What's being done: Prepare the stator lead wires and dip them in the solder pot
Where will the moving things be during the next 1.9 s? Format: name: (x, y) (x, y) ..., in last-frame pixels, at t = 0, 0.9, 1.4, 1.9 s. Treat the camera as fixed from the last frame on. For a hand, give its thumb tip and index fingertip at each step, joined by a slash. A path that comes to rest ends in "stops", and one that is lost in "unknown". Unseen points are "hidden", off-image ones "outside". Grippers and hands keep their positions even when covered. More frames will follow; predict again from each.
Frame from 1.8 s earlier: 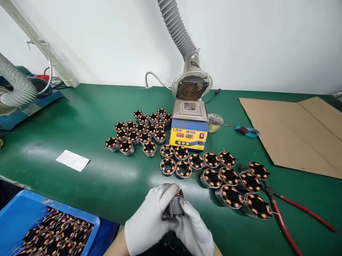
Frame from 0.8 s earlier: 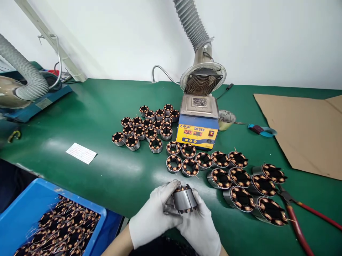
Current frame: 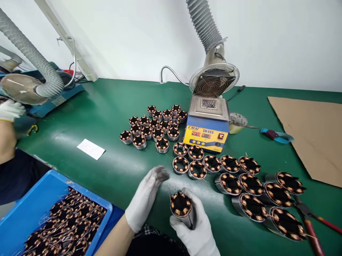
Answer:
left hand: (164, 176)/(169, 172) (175, 189)/(171, 190) (172, 170)/(174, 168) (174, 187)/(174, 186)
right hand: (170, 214)/(177, 190) (166, 206)/(176, 197) stops

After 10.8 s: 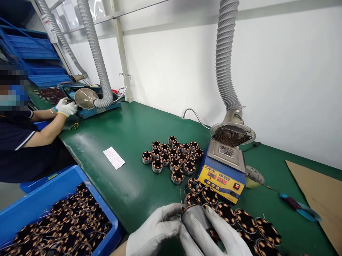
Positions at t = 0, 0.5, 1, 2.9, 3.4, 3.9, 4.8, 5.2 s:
copper-wound steel stator: (197, 221) (192, 235) (193, 241) outside hidden hidden hidden hidden
copper-wound steel stator: (158, 166) (158, 166) (158, 166) (158, 166) (158, 166) (163, 193) outside (194, 253)
left hand: (186, 227)/(191, 210) (179, 247)/(189, 238) (189, 244)/(191, 237) outside (113, 211)/(121, 197) (168, 200)/(166, 196) outside outside/(198, 236)

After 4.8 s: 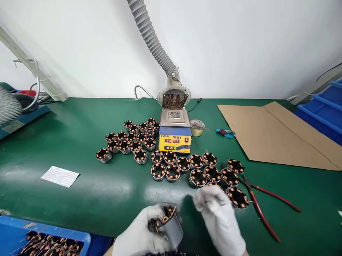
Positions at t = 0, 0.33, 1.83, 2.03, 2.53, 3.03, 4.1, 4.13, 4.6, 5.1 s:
copper-wound steel stator: (168, 225) (163, 209) (168, 209) (168, 209) (169, 206) (169, 215) (154, 215) stops
left hand: (174, 225)/(180, 219) (167, 226)/(166, 194) (168, 229)/(171, 193) (172, 228)/(172, 192) (166, 220)/(162, 186) (146, 181)/(148, 181) (147, 198)/(145, 187) (147, 198)/(146, 189) (152, 194)/(149, 181) (145, 191)/(149, 190)
right hand: (205, 197)/(201, 191) (170, 210)/(160, 202) (175, 199)/(165, 198) (175, 198)/(165, 198) (176, 193)/(160, 198) (173, 202)/(163, 206) (145, 217)/(153, 207) stops

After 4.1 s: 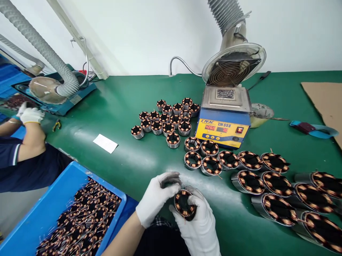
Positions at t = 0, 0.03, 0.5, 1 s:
left hand: (180, 186)/(177, 174) (180, 186)/(178, 176) (185, 184)/(182, 169) (178, 178)/(182, 178)

